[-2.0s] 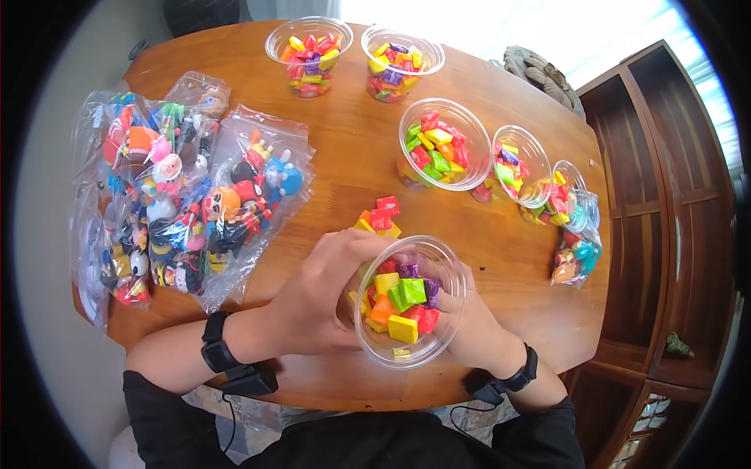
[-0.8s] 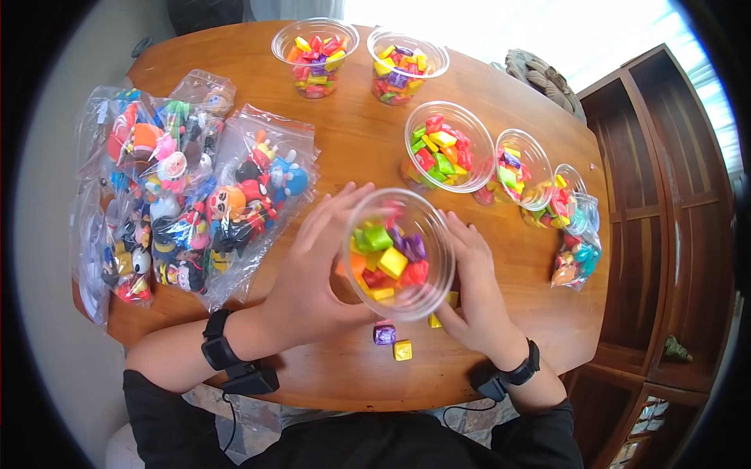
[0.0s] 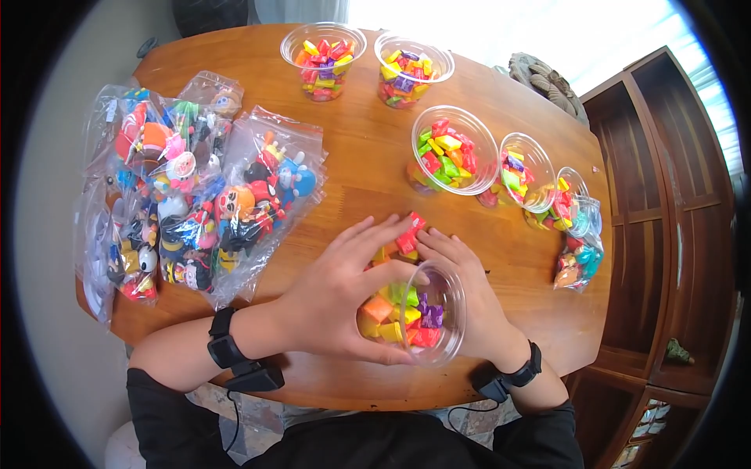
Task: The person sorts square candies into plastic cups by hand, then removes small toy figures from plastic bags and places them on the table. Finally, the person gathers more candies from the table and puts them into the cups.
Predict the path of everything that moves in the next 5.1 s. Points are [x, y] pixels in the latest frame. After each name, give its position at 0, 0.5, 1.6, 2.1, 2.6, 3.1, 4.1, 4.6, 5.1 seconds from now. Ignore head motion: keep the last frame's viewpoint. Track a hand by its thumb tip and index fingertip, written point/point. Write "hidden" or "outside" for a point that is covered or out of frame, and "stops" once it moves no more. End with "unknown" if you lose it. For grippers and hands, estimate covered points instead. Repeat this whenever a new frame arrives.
clear plastic cup of candies: [413, 312] [414, 309] [376, 234] [397, 264] [405, 267] [413, 294] [414, 294] [407, 271] [407, 272]
left hand: [400, 354]/[421, 262] [404, 358]/[426, 278] [399, 304]/[378, 196] [393, 340]/[404, 232] [401, 312]/[400, 218] [407, 329]/[420, 242] [404, 331]/[420, 248] [397, 314]/[400, 231] [396, 311]/[399, 228]
right hand: [420, 314]/[422, 248] [418, 324]/[422, 248] [404, 307]/[402, 272] [419, 295]/[440, 231] [451, 266]/[462, 241] [468, 308]/[484, 289] [464, 306]/[475, 297] [443, 282]/[453, 253] [458, 275]/[470, 263]

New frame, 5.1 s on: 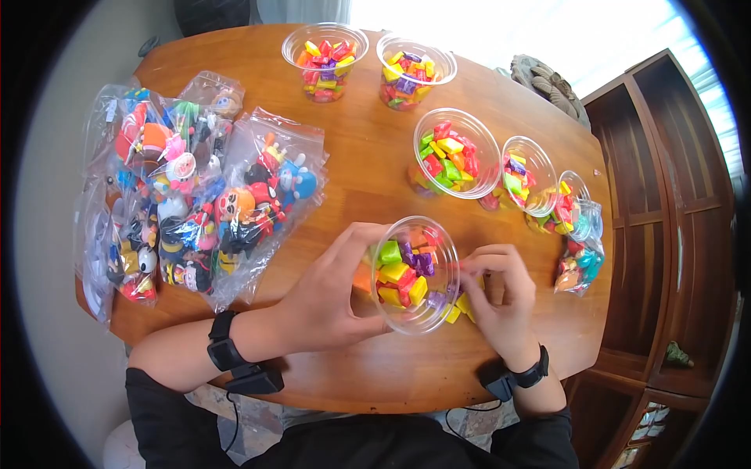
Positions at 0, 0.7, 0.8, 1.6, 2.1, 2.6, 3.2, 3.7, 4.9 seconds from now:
yellow square candy: [475, 285] [475, 285] [475, 285] [475, 285] [475, 285] [475, 285] [475, 285] [475, 285] [479, 264]
purple square candy: hidden [460, 288] [460, 288] [460, 288] [457, 294] [491, 266] hidden hidden hidden
red square candy: [461, 276] [437, 296] [437, 295] [437, 285] [440, 290] [444, 302] [445, 307] [442, 305] [441, 300]
left hand: [396, 314]/[400, 232] [405, 322]/[408, 236] [404, 321]/[406, 235] [406, 316]/[400, 229] [409, 318]/[407, 233] [418, 325]/[419, 232] [418, 328]/[428, 242] [412, 330]/[424, 241] [404, 328]/[419, 238]
right hand: [459, 278]/[471, 267] [488, 281]/[506, 259] [499, 271]/[515, 250] [480, 252]/[475, 235] [459, 304]/[466, 285] [488, 279]/[504, 268] [504, 264]/[506, 255] [502, 264]/[498, 249] [477, 284]/[480, 272]

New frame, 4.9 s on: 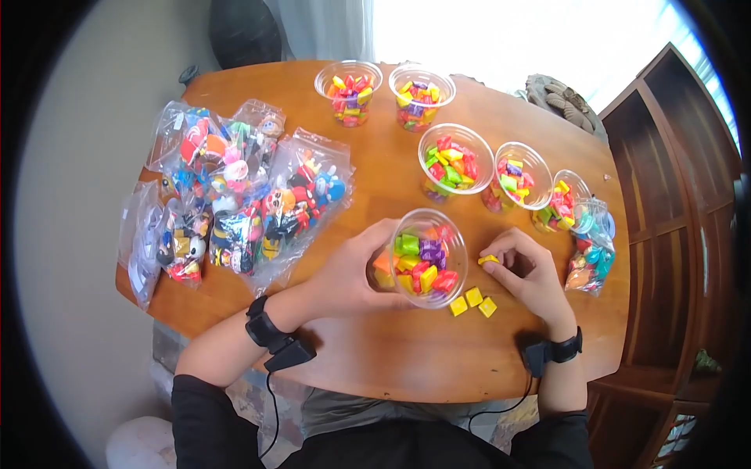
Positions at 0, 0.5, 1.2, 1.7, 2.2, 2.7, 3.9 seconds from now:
clear plastic cup of candies: [421, 259] [425, 278] [422, 268] [422, 274] [422, 273] [424, 270] [414, 259]
yellow square candy: [487, 259] [448, 295] [445, 282] [448, 288] [449, 286] [447, 285] [441, 271]
yellow square candy: [458, 306] [458, 306] [472, 290] [417, 266] [418, 264] [416, 263] [404, 254]
left hand: [414, 307]/[426, 229] [411, 317]/[429, 239] [414, 309]/[421, 230] [413, 311]/[426, 234] [414, 311]/[422, 235] [414, 308]/[426, 233] [412, 301]/[410, 219]
right hand: [484, 275]/[485, 263] [474, 296]/[482, 266] [470, 302]/[475, 285] [529, 339]/[554, 301] [637, 425]/[640, 387] [628, 458]/[655, 396] [450, 294]/[451, 273]

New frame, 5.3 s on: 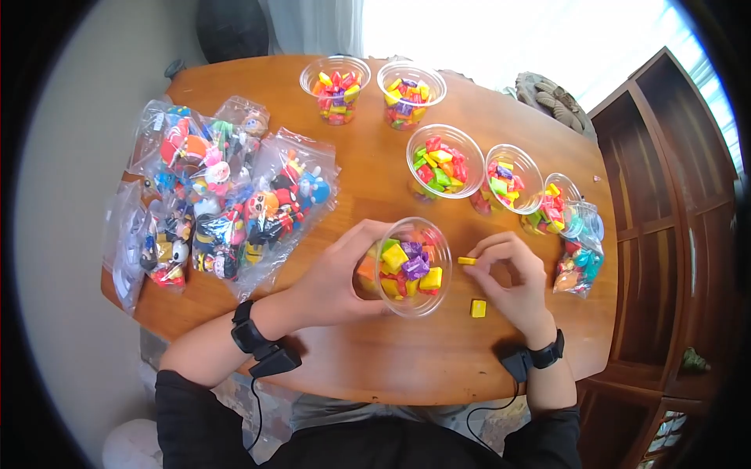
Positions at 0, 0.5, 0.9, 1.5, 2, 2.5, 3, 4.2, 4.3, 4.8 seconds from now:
clear plastic cup of candies: [407, 267] [407, 263] [407, 260] [404, 259] [396, 246] [397, 250] [400, 254] [373, 228] [371, 227] [407, 286]
yellow square candy: [431, 279] [433, 275] [431, 271] [429, 269] [421, 255] [423, 260] [423, 264] hidden hidden hidden
yellow square candy: [478, 308] [478, 308] [472, 304] [404, 311] stops
red square candy: hidden hidden hidden hidden hidden [469, 239] [415, 244] [380, 211] [376, 212] [402, 265]
orange square candy: hidden hidden hidden hidden [425, 290] [425, 290] [425, 290] [448, 260] [475, 248] [436, 328]
left hand: [401, 307]/[408, 235] [404, 308]/[412, 234] [403, 306]/[409, 229] [404, 305]/[407, 227] [402, 292]/[394, 211] [402, 297]/[401, 216] [401, 297]/[406, 219] [395, 272]/[375, 195] [391, 272]/[376, 194] [410, 323]/[412, 244]
right hand: [462, 276]/[476, 268] [489, 285]/[496, 261] [476, 314]/[479, 298] [470, 264]/[481, 234] [434, 268]/[434, 239] [463, 250]/[479, 235] [469, 263]/[478, 244] [447, 270]/[454, 254] [468, 259]/[484, 245] [415, 337]/[461, 263]

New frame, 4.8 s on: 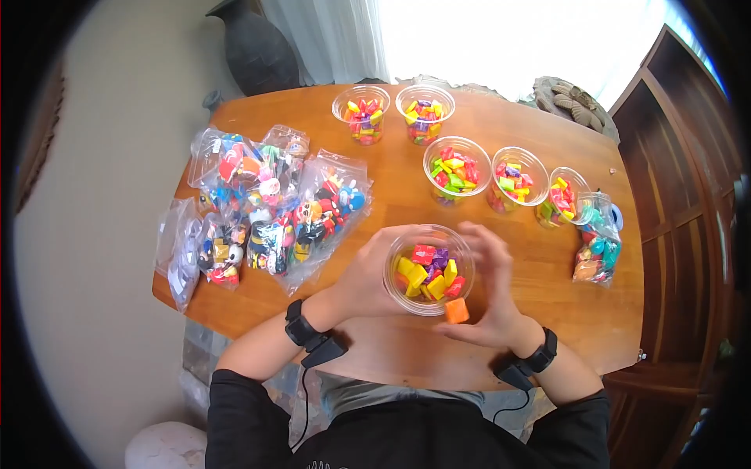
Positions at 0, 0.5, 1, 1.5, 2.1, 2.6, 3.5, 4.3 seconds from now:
clear plastic cup of candies: [428, 271] [432, 259] [480, 249] [474, 247] [471, 246] stops
yellow square candy: [428, 295] [428, 295] [428, 295] [428, 295] [428, 295] [428, 295] [428, 295] [418, 314]
red square candy: [424, 253] [426, 246] [473, 237] [468, 234] [467, 233] hidden hidden hidden
orange square candy: [456, 311] [435, 355] stops
red square candy: [399, 282] [399, 282] [399, 282] [401, 269] [419, 271] [433, 297] hidden hidden
red square candy: [424, 277] [424, 277] [424, 277] [424, 277] [438, 293] [449, 306] stops
left hand: [433, 305]/[430, 234] [437, 299]/[434, 223] [413, 304]/[424, 244] [403, 285]/[401, 265] [417, 291]/[423, 267] [433, 313]/[439, 294] [445, 286]/[445, 242] [417, 298]/[418, 284]
right hand: [436, 315]/[468, 245] [429, 304]/[444, 235] [463, 281]/[489, 224] [459, 282]/[477, 221] [458, 280]/[477, 221] stops

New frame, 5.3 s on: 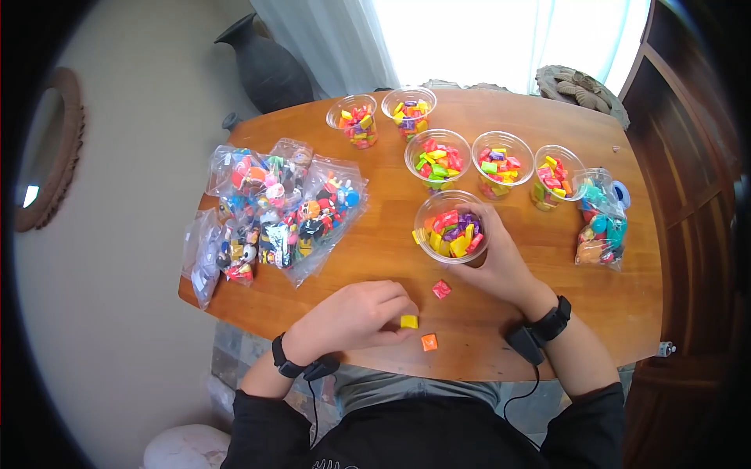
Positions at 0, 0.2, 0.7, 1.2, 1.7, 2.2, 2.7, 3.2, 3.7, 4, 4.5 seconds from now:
yellow square candy: [408, 321] [433, 342] [438, 333] [416, 331] [423, 315] [428, 302] [433, 291] hidden hidden hidden hidden
orange square candy: [429, 342] [427, 337] [419, 325] [424, 318] [429, 311] [457, 294] [447, 301] [435, 284] [460, 226] hidden hidden
left hand: [410, 329]/[410, 316] [433, 349]/[436, 335] [421, 337]/[428, 325] [412, 343]/[430, 321] [423, 322]/[430, 307] [447, 305]/[454, 292] [434, 306]/[444, 296] [416, 293]/[433, 274] [443, 236]/[459, 199] [412, 247]/[408, 223] [425, 239]/[420, 215]

